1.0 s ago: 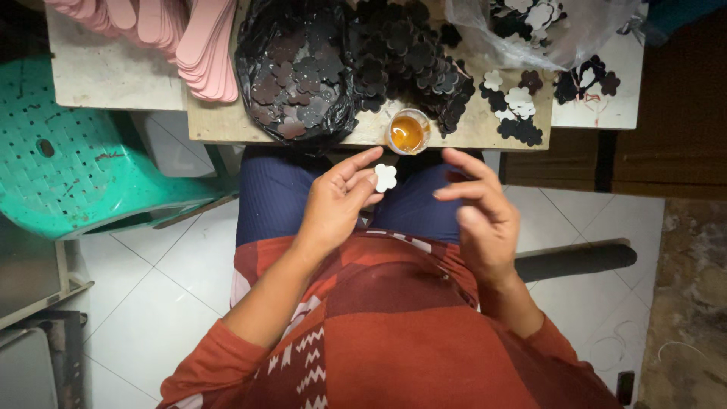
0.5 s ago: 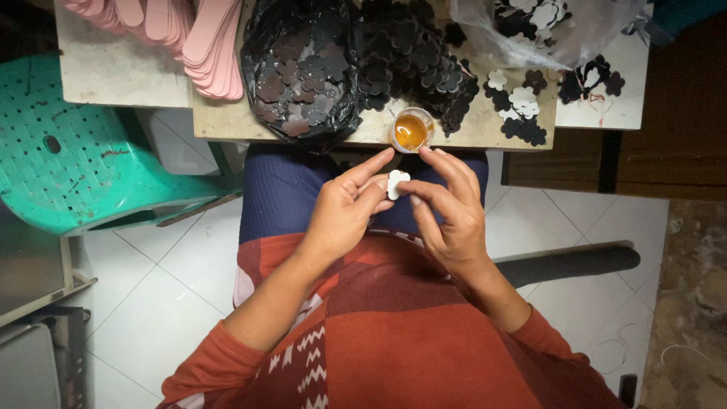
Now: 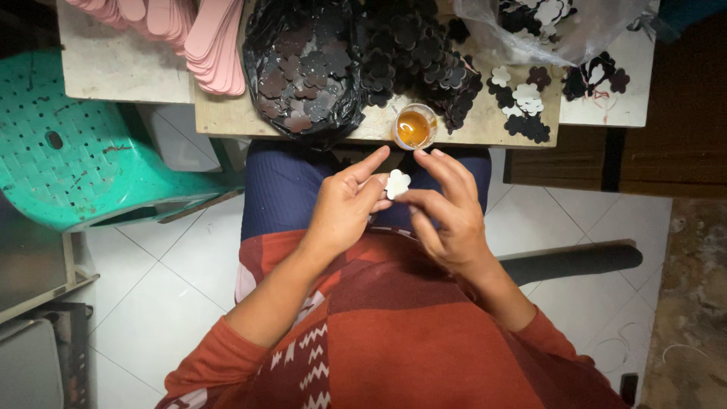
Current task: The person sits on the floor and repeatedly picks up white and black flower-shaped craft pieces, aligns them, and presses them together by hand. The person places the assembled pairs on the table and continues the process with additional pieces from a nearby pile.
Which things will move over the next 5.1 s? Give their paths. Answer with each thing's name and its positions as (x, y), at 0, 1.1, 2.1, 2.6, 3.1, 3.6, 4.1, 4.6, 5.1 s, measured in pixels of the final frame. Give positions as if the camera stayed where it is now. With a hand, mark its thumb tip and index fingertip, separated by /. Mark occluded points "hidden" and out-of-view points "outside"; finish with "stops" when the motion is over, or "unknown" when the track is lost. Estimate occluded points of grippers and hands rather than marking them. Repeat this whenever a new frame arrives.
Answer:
black-and-white two-sided flower piece: (398, 184) (412, 174) (402, 160) (385, 152) (365, 142) (378, 164) (366, 182) stops
dark brown flower piece: hidden hidden (303, 74) (326, 125) (349, 175) (352, 177) (354, 183) hidden hidden
left hand: (384, 177)/(386, 149) (298, 106)/(296, 96) (290, 70)/(295, 54) (367, 168)/(377, 142) (337, 166)/(337, 151) (343, 162)/(348, 150) (329, 158)/(354, 144) (333, 158)/(357, 144) (335, 160)/(356, 147)
right hand: (417, 208)/(405, 198) (425, 181)/(440, 145) (414, 172)/(428, 133) (361, 117)/(366, 70) (375, 151)/(391, 92) (390, 171)/(402, 115) (382, 186)/(393, 125) (379, 183)/(387, 125) (376, 182)/(387, 124)

